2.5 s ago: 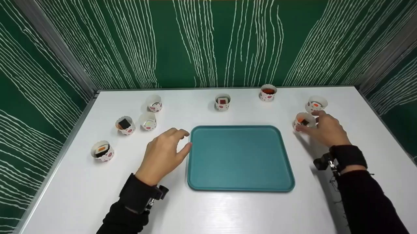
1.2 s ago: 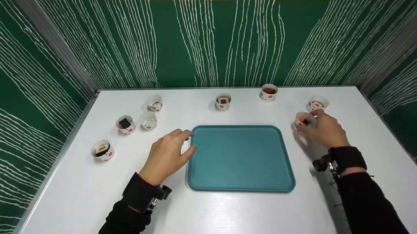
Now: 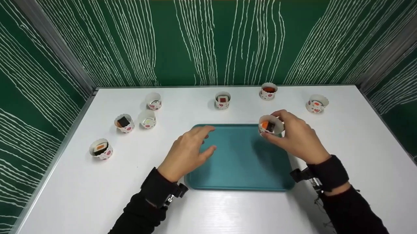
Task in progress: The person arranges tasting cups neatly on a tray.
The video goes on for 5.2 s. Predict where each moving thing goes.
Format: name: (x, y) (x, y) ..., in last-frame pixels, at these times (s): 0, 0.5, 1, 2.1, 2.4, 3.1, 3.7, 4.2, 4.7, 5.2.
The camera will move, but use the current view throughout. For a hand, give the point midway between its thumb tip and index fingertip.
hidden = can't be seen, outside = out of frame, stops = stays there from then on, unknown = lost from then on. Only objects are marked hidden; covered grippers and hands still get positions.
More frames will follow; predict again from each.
paper cup with orange sushi in a black band: (270, 127) (255, 134) (242, 140) (232, 143) (229, 143) (223, 144) (218, 141) (210, 133) (204, 128) (203, 128)
left hand: (223, 138) (235, 138) (240, 139) (238, 141) (239, 141) (238, 141) (232, 138) (223, 131) (216, 127) (214, 127)
right hand: (275, 125) (258, 133) (246, 141) (241, 144) (243, 143) (241, 146) (244, 148) (250, 146) (254, 144) (255, 144)

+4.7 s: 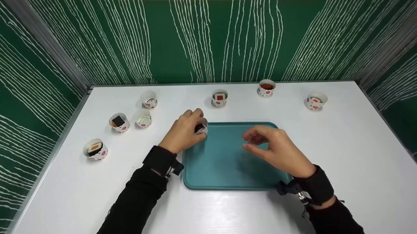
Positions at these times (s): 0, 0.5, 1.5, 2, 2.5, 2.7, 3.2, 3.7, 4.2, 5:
left hand: (213, 126) (210, 125) (210, 128) (211, 127) (209, 124) (207, 123) (208, 128) (215, 140) (219, 144) (225, 149)
right hand: (251, 143) (253, 143) (253, 144) (253, 144) (253, 144) (254, 144) (256, 144) (264, 134) (297, 104) (330, 92)

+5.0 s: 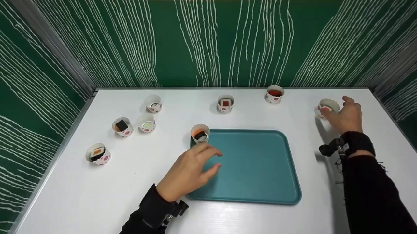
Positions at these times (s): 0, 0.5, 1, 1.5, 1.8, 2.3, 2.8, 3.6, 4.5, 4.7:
paper cup with orange-centered sushi roll: (327, 109) (327, 108) (326, 109) (326, 110) (325, 111) (321, 112) (317, 113) (306, 119) (295, 124) (291, 125)
right hand: (343, 101) (339, 104) (337, 104) (337, 106) (336, 107) (331, 108) (325, 109) (314, 115) (301, 121) (296, 122)

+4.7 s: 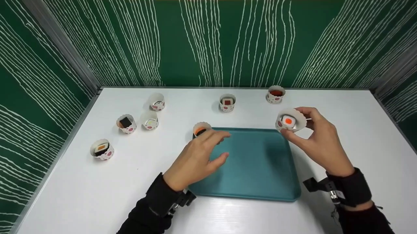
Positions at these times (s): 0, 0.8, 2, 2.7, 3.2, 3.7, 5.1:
paper cup with orange-centered sushi roll: (290, 121) (271, 133) (252, 140) (247, 139) (244, 137) (243, 136) (230, 134)
left hand: (238, 144) (254, 134) (264, 137) (261, 138) (260, 136) (259, 134) (242, 133)
right hand: (297, 120) (276, 131) (260, 142) (261, 143) (261, 141) (261, 141) (273, 140)

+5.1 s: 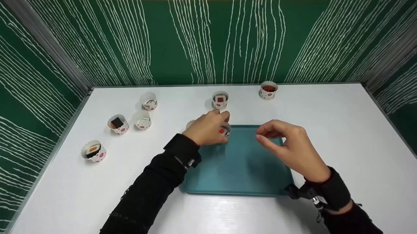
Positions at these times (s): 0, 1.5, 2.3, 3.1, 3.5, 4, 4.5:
left hand: (235, 130) (235, 131) (236, 128) (226, 121) (221, 134) (220, 140) (216, 146)
right hand: (265, 136) (262, 137) (261, 137) (262, 137) (262, 137) (264, 124) (251, 100)

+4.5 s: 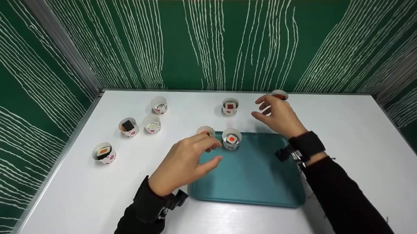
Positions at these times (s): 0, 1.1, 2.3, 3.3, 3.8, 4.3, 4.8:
paper cup with dark-red-centered sushi roll: (230, 107) (230, 106) (230, 106) (232, 107) (237, 106) (242, 104) (241, 106)
right hand: (263, 108) (238, 102) (238, 103) (239, 105) (243, 105) (248, 103) (248, 105)

